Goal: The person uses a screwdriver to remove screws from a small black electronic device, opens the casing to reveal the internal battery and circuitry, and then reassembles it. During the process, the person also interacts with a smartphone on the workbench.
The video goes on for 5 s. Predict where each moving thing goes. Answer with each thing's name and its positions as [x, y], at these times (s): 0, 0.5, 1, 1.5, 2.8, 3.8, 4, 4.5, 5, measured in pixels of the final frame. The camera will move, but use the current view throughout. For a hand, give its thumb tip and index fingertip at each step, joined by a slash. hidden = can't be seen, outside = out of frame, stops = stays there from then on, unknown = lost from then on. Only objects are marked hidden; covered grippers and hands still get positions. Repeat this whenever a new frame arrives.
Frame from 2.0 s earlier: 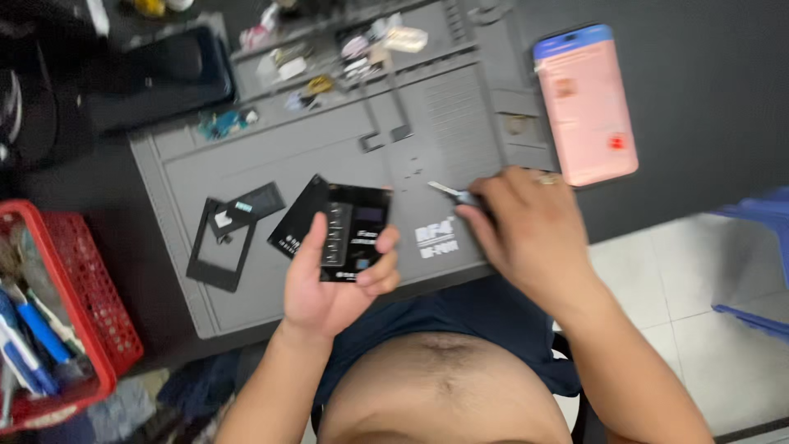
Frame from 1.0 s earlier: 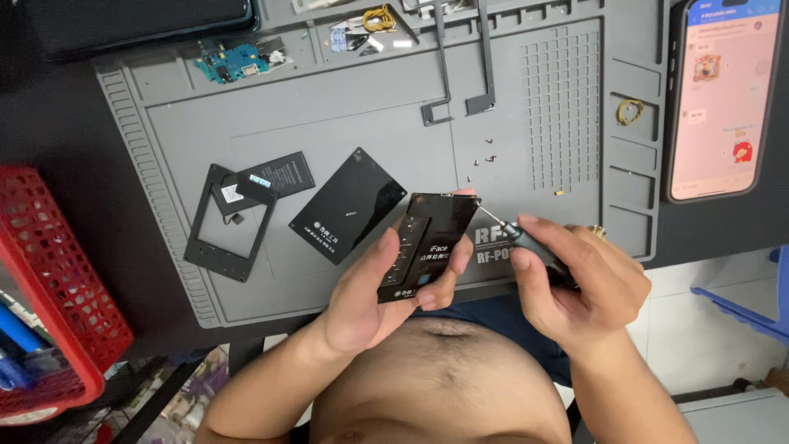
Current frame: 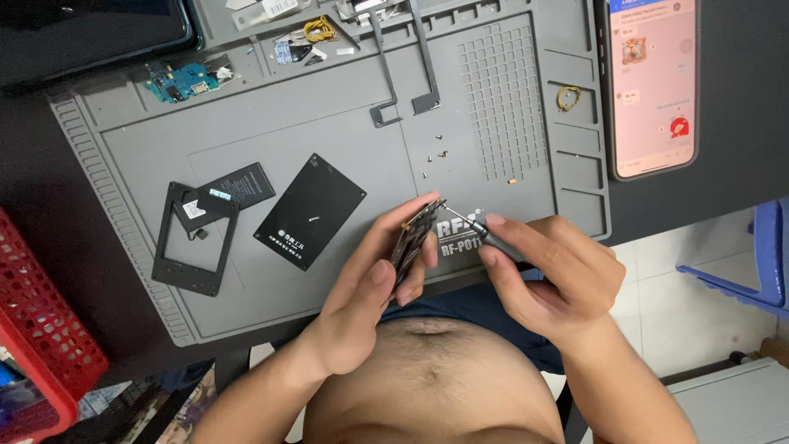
precision screwdriver: [496, 239] [499, 237] [502, 240] [507, 239] [515, 239] [511, 244] [509, 244] [517, 244] [518, 239]
left hand: [387, 263]/[437, 198] [395, 272]/[437, 200] [395, 272]/[437, 201] [393, 275]/[437, 201] [403, 279]/[441, 209] [399, 284]/[439, 208] [398, 286]/[438, 208] [398, 286]/[439, 211] [393, 282]/[438, 209]
right hand: [491, 239]/[498, 222] [501, 239]/[504, 226] [501, 232]/[503, 216] [497, 241]/[506, 221] [507, 238]/[508, 227] [493, 245]/[513, 231] [489, 245]/[516, 234] [507, 239]/[510, 237] [500, 235]/[509, 233]

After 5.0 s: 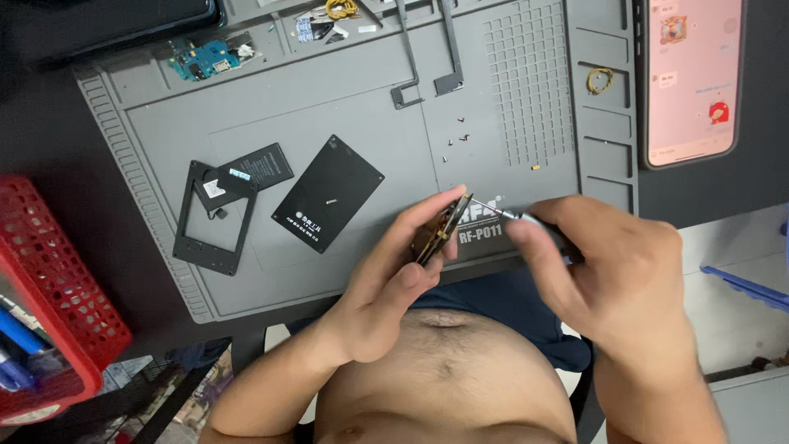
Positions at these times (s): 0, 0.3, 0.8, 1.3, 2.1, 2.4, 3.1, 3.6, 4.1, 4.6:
black iFace tester device: [443, 229] [441, 229] [439, 226] [430, 246] [401, 220] [406, 224] [426, 256] [445, 257] [454, 262] [452, 274]
precision screwdriver: [540, 227] [542, 227] [526, 224] [524, 228] [533, 266] [554, 251] [545, 252] [575, 242] [570, 262] [570, 280]
left hand: [411, 265]/[458, 194] [413, 264]/[456, 193] [411, 258]/[457, 188] [406, 244]/[462, 192] [354, 195]/[442, 175] [364, 197]/[452, 218] [395, 234]/[457, 258] [443, 276]/[471, 257] [414, 257]/[454, 238] [391, 266]/[454, 245]
right hand: [521, 223]/[531, 221] [528, 219]/[523, 216] [515, 224]/[525, 213] [510, 232]/[548, 245] [441, 294]/[520, 273] [494, 225]/[535, 268] [473, 240]/[472, 202] [499, 238]/[502, 202] [482, 261]/[495, 234] [492, 277]/[511, 260]

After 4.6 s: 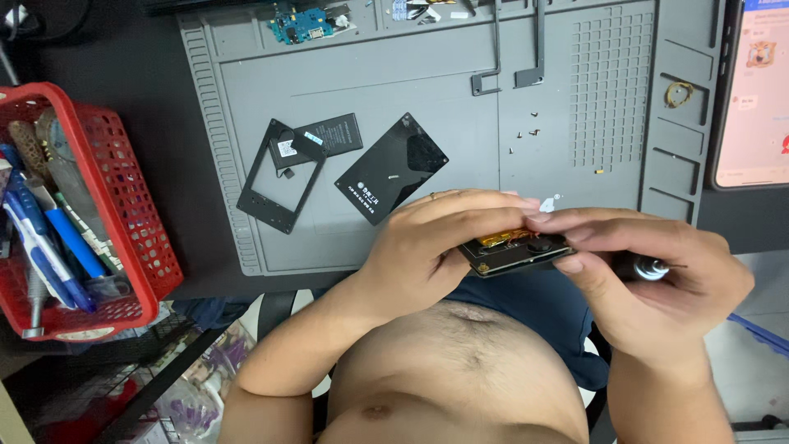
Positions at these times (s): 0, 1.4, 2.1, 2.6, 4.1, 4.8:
black iFace tester device: [518, 250] [524, 254] [502, 243] [494, 240] [526, 232] [551, 273]
precision screwdriver: [644, 268] [640, 276] [623, 227] [615, 221] [633, 244] [637, 285]
left hand: [451, 239]/[527, 221] [492, 240]/[527, 234] [497, 234]/[525, 243] [497, 228]/[509, 218] [496, 249]/[519, 208] [491, 258]/[526, 270]
right hand: [560, 257]/[581, 244] [565, 252]/[577, 235] [558, 213]/[562, 204] [552, 210]/[562, 216] [581, 235]/[589, 214] [568, 273]/[577, 256]

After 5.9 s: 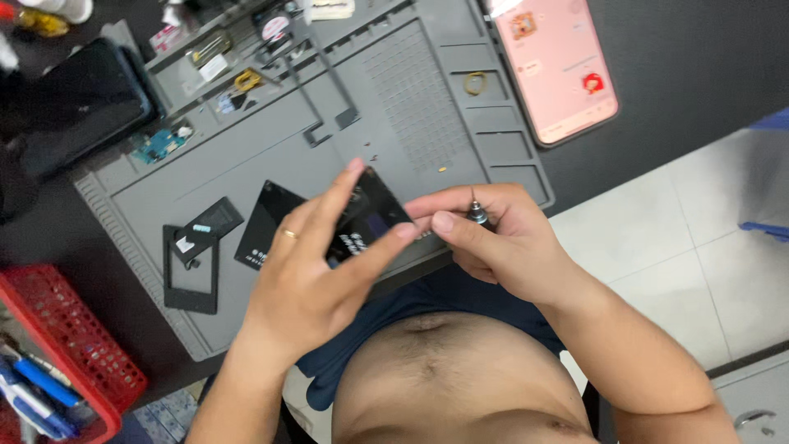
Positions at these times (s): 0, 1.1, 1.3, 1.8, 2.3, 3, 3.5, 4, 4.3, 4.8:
black iFace tester device: [367, 222] [346, 242] [309, 237] [281, 221] [287, 221] [258, 226] [270, 225] [273, 221] [279, 222] [285, 224]
precision screwdriver: [477, 216] [479, 227] [463, 214] [440, 243] [384, 297] [476, 189] [469, 173] [475, 168] [457, 163] [454, 210]
left hand: [368, 249]/[407, 227] [306, 245]/[336, 192] [276, 246]/[296, 192] [241, 231]/[259, 169] [250, 233]/[270, 165] [226, 247]/[227, 169] [236, 242]/[236, 164] [245, 236]/[247, 166] [248, 238]/[255, 165] [278, 256]/[269, 165]
right hand: [437, 219]/[411, 208] [423, 209]/[415, 192] [427, 207]/[423, 201] [407, 237]/[401, 236] [345, 284]/[337, 267] [451, 170]/[447, 169] [458, 159]/[457, 155] [449, 166]/[448, 159] [447, 167]/[456, 156] [406, 198]/[405, 208]

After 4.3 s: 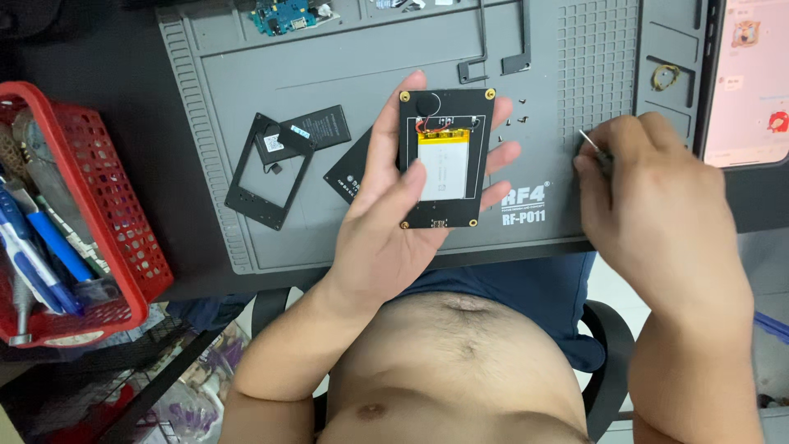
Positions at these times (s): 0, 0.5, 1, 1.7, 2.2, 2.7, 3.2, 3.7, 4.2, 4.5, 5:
black iFace tester device: [445, 158] [459, 162] [463, 165] [488, 166] [477, 160] [474, 159] [500, 163] [488, 161] [474, 150] [452, 146] [419, 46]
precision screwdriver: [604, 158] [617, 207] [618, 233] [594, 255] [569, 271] [589, 274] [610, 278] [608, 237] [599, 221] [584, 211] [576, 158]
left hand: [425, 164]/[425, 83] [466, 197]/[444, 88] [470, 201]/[448, 92] [487, 205]/[476, 84] [476, 195]/[460, 81] [474, 190]/[451, 80] [439, 152]/[467, 81] [493, 184]/[495, 144] [488, 182]/[504, 188] [463, 179]/[480, 171] [434, 79]/[435, 89]
right hand: [591, 159]/[604, 150] [556, 177]/[553, 187] [556, 219]/[553, 219] [531, 234]/[533, 231] [521, 215]/[517, 218] [526, 210]/[517, 232] [560, 231]/[575, 229] [546, 215]/[552, 206] [526, 190]/[541, 193] [520, 188]/[538, 184] [537, 116]/[537, 110]

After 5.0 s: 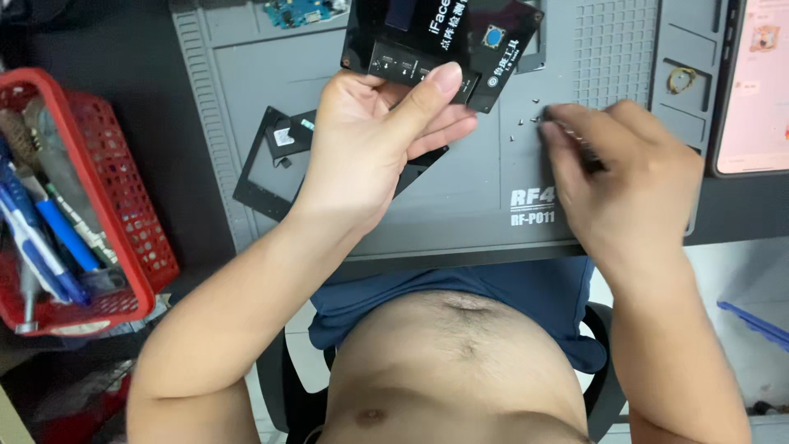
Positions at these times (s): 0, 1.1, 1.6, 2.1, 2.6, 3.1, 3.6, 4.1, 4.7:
black iFace tester device: [441, 43] [454, 59] [462, 63] [461, 60] [468, 63] [465, 61] [480, 64] [476, 63] [491, 64]
precision screwdriver: [592, 160] [601, 154] [563, 178] [554, 180] [580, 172] [606, 163] [593, 204] [590, 192] [618, 165]
tiny screw: [540, 120] hidden [498, 132] [504, 130] [509, 128] hidden hidden hidden hidden
left hand: [455, 76]/[455, 87] [454, 85]/[472, 82] [461, 97]/[483, 97] [461, 94]/[488, 92] [469, 102]/[491, 80] [468, 96]/[488, 82] [479, 106]/[498, 103] [477, 103]/[499, 99] [485, 110]/[495, 120]
right hand: [553, 117]/[553, 110] [539, 119]/[554, 132] [507, 134]/[526, 132] [516, 115]/[519, 123] [528, 119]/[538, 123] [564, 128]/[566, 115] [531, 149]/[556, 138] [539, 136]/[547, 138] [578, 159]/[573, 137]

